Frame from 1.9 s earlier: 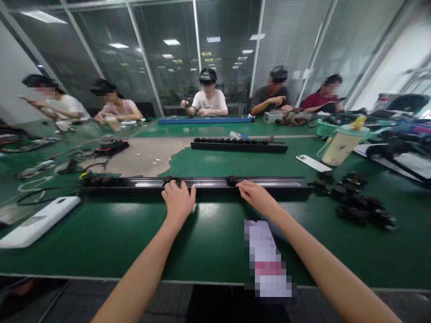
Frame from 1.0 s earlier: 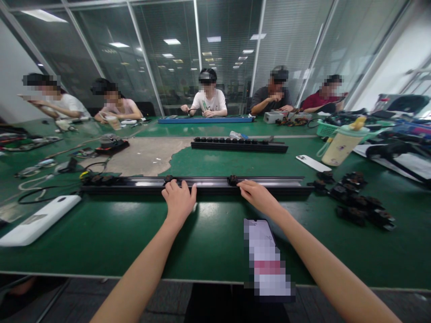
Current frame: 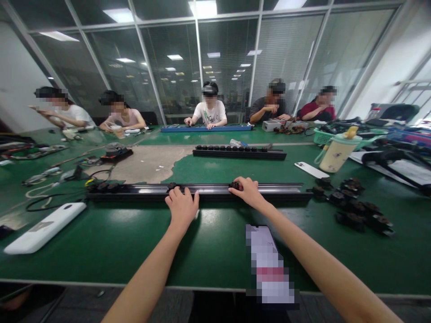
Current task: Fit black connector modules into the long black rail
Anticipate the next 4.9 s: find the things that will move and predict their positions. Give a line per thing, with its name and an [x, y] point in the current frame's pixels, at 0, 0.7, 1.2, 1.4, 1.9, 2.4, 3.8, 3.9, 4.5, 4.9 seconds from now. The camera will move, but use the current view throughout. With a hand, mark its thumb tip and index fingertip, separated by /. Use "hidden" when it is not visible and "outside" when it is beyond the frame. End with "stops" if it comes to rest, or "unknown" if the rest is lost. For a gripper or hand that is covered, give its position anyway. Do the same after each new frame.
right hand: [230, 188]/[234, 186] [233, 188]/[235, 187] [234, 188]/[236, 187] [233, 188]/[236, 187] [234, 188]/[237, 187] stops

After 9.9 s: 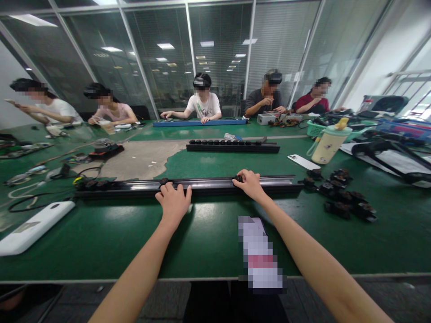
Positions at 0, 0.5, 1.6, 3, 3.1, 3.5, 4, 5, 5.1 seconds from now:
black connector module: [239, 179] [240, 179] [242, 178] [244, 178] [244, 178] [244, 178] [244, 177] [249, 178] [249, 178]
right hand: [234, 180]/[238, 178] [235, 180]/[238, 178] [236, 180]/[241, 179] [238, 180]/[243, 178] [238, 180]/[243, 178] [240, 180]/[243, 179] [240, 180]/[243, 178] [243, 179]/[247, 178] [243, 179]/[247, 177]

